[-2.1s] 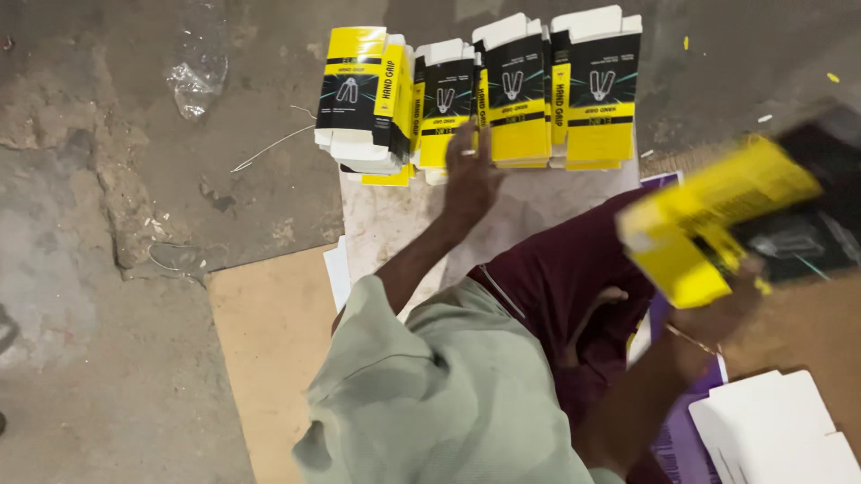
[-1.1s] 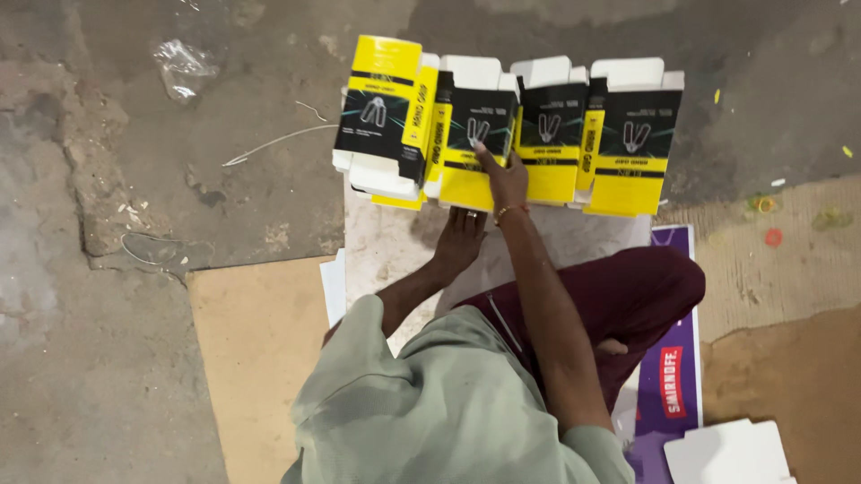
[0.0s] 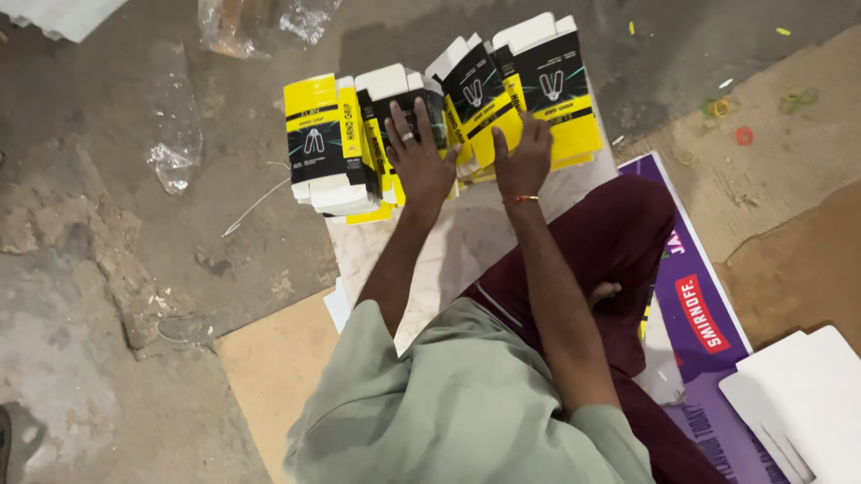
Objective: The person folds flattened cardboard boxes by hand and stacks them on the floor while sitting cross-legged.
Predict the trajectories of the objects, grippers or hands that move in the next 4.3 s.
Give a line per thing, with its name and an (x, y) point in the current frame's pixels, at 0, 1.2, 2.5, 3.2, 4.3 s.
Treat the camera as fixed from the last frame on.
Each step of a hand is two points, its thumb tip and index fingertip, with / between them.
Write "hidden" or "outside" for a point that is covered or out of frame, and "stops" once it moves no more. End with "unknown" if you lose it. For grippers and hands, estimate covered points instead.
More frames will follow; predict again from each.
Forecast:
bundle of folded yellow-black boxes: (406, 132) (400, 148) stops
bundle of folded yellow-black boxes: hidden hidden (769, 377) (768, 345) (758, 347)
left hand: (459, 147)/(416, 99) (453, 149)/(403, 105) (754, 335)/(748, 344) (755, 329)/(764, 331) (750, 330)/(766, 330)
right hand: (495, 129)/(522, 117) (537, 160)/(547, 151) (770, 409)/(803, 423) (738, 421)/(763, 425) (792, 473)/(800, 472)

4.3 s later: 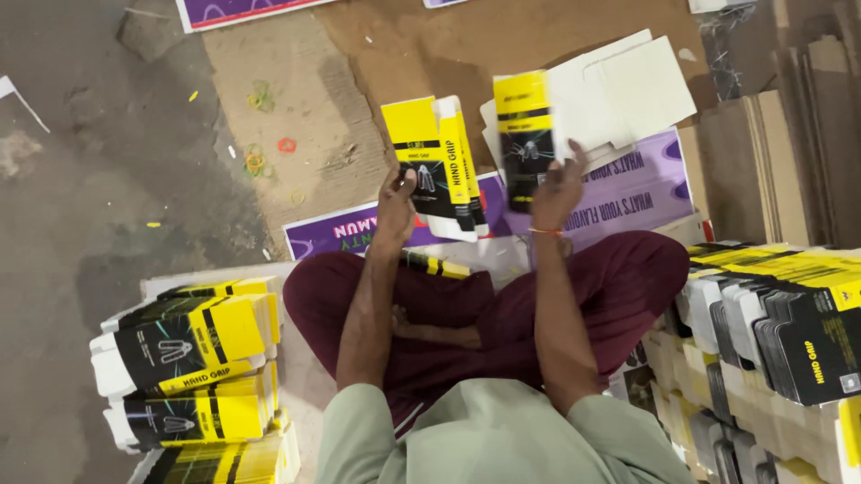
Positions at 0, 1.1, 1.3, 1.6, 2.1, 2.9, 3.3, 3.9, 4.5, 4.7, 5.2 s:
bundle of folded yellow-black boxes: (433, 168) (440, 164) (462, 173) (441, 164) (444, 159) (438, 162) (466, 184) (436, 159) (460, 180) (453, 166) (454, 182)
left hand: (416, 174)/(418, 158) (421, 168)/(428, 155) (438, 177)/(447, 164) (423, 168)/(430, 155) (426, 168)/(435, 154) (415, 162)/(423, 151) (441, 175)/(452, 165) (415, 162)/(421, 151) (436, 175)/(444, 162) (429, 168)/(432, 150) (435, 176)/(442, 166)
right hand: (543, 166)/(543, 158) (561, 166)/(569, 144) (494, 174)/(495, 161) (501, 163)/(521, 147) (545, 161)/(548, 145) (511, 166)/(526, 148) (507, 175)/(502, 154) (521, 162)/(519, 148) (505, 166)/(513, 155) (520, 160)/(545, 144) (486, 164)/(478, 154)

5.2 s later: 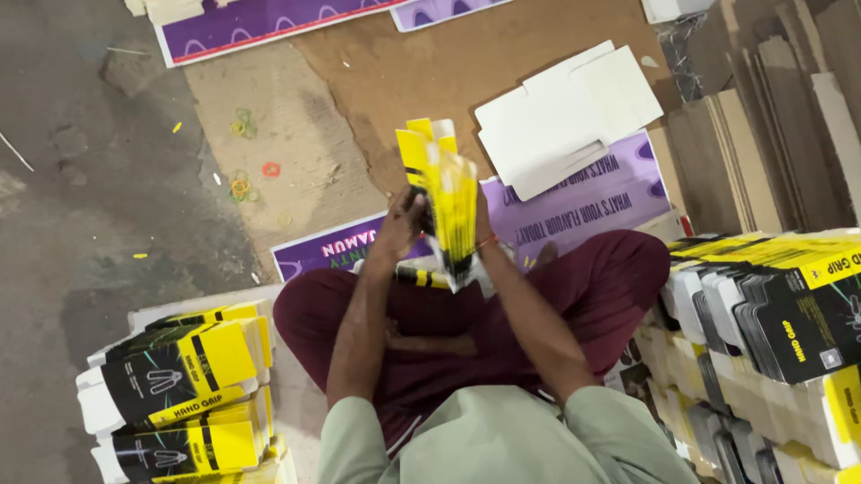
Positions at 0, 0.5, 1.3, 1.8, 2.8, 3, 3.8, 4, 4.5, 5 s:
bundle of folded yellow-black boxes: (440, 199) (429, 178) (453, 205) (424, 198) (421, 198) (420, 185) (424, 174) (424, 174) (426, 168) (427, 166)
pile of flat white box blanks: (568, 116) (568, 116) (568, 116) (568, 116) (568, 116) (568, 116) (568, 116) (574, 95) stops
left hand: (420, 194)/(427, 184) (408, 184)/(413, 170) (431, 202)/(440, 197) (411, 200)/(416, 185) (404, 201)/(410, 186) (400, 198)/(404, 186) (403, 191)/(407, 177) (407, 190)/(409, 177) (410, 184)/(410, 171) (413, 182)/(413, 170)
right hand: (470, 180)/(461, 170) (528, 162)/(527, 148) (517, 183)/(497, 175) (475, 195)/(458, 191) (442, 181)/(417, 174) (465, 179)/(437, 178) (565, 154)/(606, 149) (564, 147)/(612, 153) (572, 144)/(620, 151) (571, 147)/(605, 157)

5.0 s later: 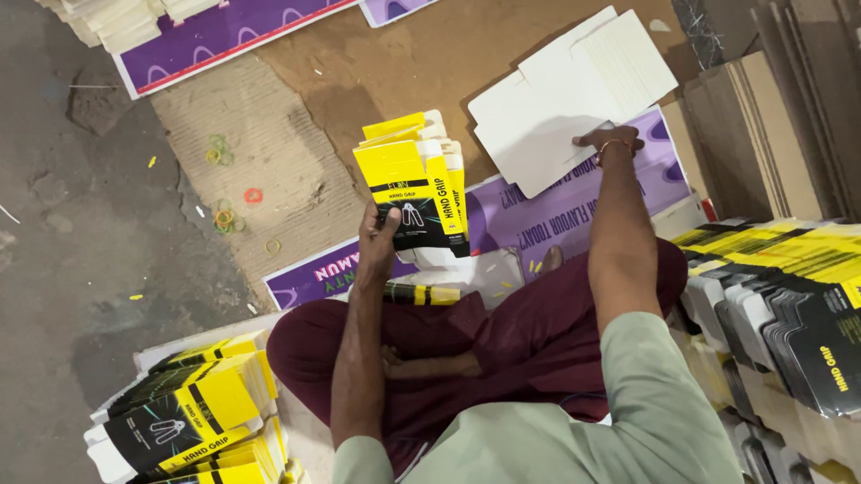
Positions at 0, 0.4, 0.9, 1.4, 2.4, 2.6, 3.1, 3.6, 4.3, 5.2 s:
bundle of folded yellow-black boxes: (413, 190) (416, 192) (360, 183) (361, 209) (428, 230) (411, 220) (392, 208) (404, 214) stops
pile of flat white box blanks: (570, 98) (577, 96) (531, 164) (571, 244) stops
left hand: (399, 210)/(399, 195) (401, 213)/(399, 197) (351, 217)/(344, 198) (346, 238)/(342, 221) (404, 242)/(405, 223) (389, 241)/(386, 225) (374, 230)/(379, 216) (381, 229)/(385, 210) (389, 232)/(391, 210) (387, 230)/(392, 214)
right hand: (575, 136)/(614, 142) (575, 142)/(598, 142) (540, 164)/(557, 168) (453, 237)/(483, 206) (447, 220)/(436, 220) (456, 210)/(450, 201) (514, 202)/(511, 177) (458, 208)/(464, 190) (451, 190)/(445, 172) (448, 213)/(432, 201)

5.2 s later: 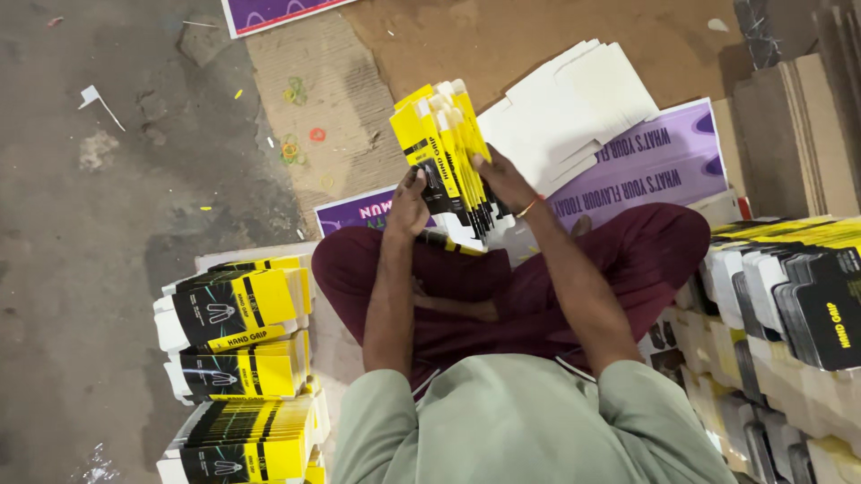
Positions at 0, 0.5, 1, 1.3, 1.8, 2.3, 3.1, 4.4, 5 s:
bundle of folded yellow-black boxes: (444, 159) (438, 167) (436, 176) (414, 155) (450, 181) (435, 160) (451, 184) (428, 152) (464, 183)
left hand: (422, 172)/(428, 160) (423, 173)/(421, 159) (417, 180)/(416, 168) (401, 176)/(396, 163) (428, 184)/(433, 170) (410, 179)/(412, 161) (430, 186)/(436, 170) (407, 180)/(405, 159) (437, 185)/(442, 171)
right hand: (479, 157)/(466, 150) (458, 173)/(466, 169) (472, 139)/(467, 135) (490, 194)/(510, 163) (512, 149)/(506, 132) (501, 190)/(516, 153) (470, 167)/(474, 156) (509, 198)/(510, 161) (479, 168)/(471, 153)

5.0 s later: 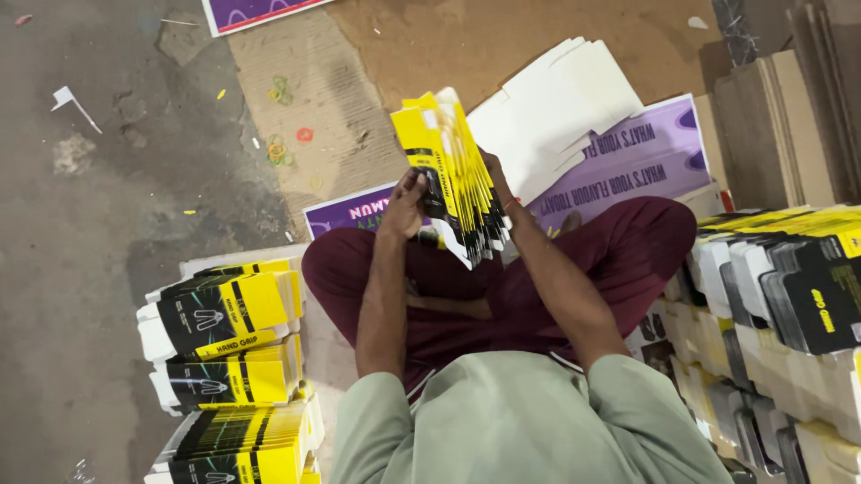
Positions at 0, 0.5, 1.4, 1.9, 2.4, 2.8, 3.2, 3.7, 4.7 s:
bundle of folded yellow-black boxes: (451, 175) (430, 149) (447, 157) (341, 160) (401, 153) (470, 168) (457, 167) (421, 130) (413, 160)
left hand: (424, 176)/(428, 164) (402, 171)/(406, 150) (414, 166)/(422, 152) (339, 184)/(345, 160) (375, 169)/(390, 159) (439, 171)/(446, 158) (432, 172)/(427, 157) (405, 153)/(387, 124) (424, 170)/(406, 144)
right hand: (465, 159)/(457, 145) (506, 178)/(517, 136) (479, 141)/(472, 134) (435, 193)/(444, 161) (539, 142)/(539, 119) (488, 159)/(482, 147) (477, 171)/(479, 155) (443, 151)/(448, 134) (416, 189)/(407, 114)

